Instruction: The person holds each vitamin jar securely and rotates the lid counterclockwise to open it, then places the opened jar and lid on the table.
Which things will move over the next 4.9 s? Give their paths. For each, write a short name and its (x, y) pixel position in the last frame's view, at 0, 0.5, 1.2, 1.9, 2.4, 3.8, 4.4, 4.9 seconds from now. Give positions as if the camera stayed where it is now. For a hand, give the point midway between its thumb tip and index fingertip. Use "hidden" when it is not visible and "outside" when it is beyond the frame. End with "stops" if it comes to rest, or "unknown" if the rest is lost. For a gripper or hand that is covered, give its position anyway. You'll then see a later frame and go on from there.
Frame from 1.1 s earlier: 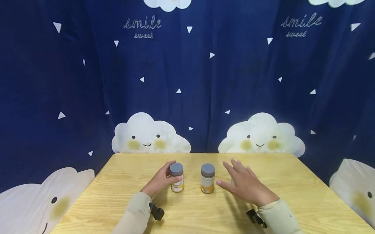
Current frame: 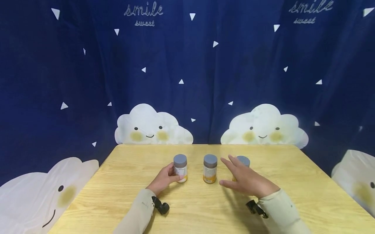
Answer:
vitamin jar with white and orange label: (181, 172) (184, 174) (199, 185) (208, 194) stops
gray jar lid with orange inside: (180, 159) (185, 162) (204, 174) (219, 186) (221, 185) stops
left hand: (184, 169) (188, 172) (203, 185) (214, 194) stops
right hand: (222, 169) (221, 175) (220, 181) (217, 186) (221, 186) (219, 186) (223, 184) (223, 185)

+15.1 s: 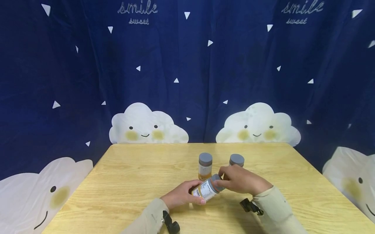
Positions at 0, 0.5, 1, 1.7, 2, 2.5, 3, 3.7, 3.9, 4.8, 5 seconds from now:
right hand: (218, 182) (216, 182) (216, 179) (213, 182) (214, 182) (216, 180) (215, 182) (214, 176) (214, 179) (211, 178) (211, 179)

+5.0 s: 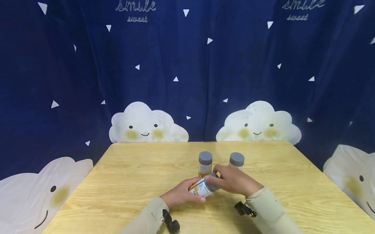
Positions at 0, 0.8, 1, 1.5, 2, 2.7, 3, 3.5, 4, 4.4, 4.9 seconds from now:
vitamin jar with white and orange label: (201, 189) (201, 188) (200, 185) (184, 172) (176, 166) stops
gray jar lid with orange inside: (213, 182) (214, 179) (215, 178) (210, 183) (207, 193) stops
left hand: (208, 190) (207, 190) (204, 187) (188, 171) (181, 164) (178, 165) (178, 166) (178, 166) (177, 163) (175, 151) (196, 150)
right hand: (211, 178) (212, 181) (213, 179) (210, 184) (209, 194) stops

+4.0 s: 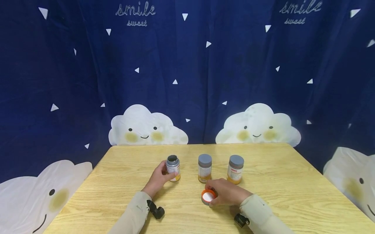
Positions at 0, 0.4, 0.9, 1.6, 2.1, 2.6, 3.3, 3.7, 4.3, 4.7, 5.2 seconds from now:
vitamin jar with gray cap: (204, 169) (204, 169) (204, 169) (205, 169) (204, 169) (205, 169) (204, 171) (204, 173) (198, 182) (197, 186) (198, 188)
left hand: (177, 166) (174, 153) (195, 152) (203, 164) (205, 168) (206, 171) (206, 173) (205, 175) (200, 183) (200, 188) (201, 191)
right hand: (209, 197) (209, 198) (209, 196) (213, 173) (218, 172) (218, 173) (218, 174) (216, 170) (206, 175) (205, 179) (207, 181)

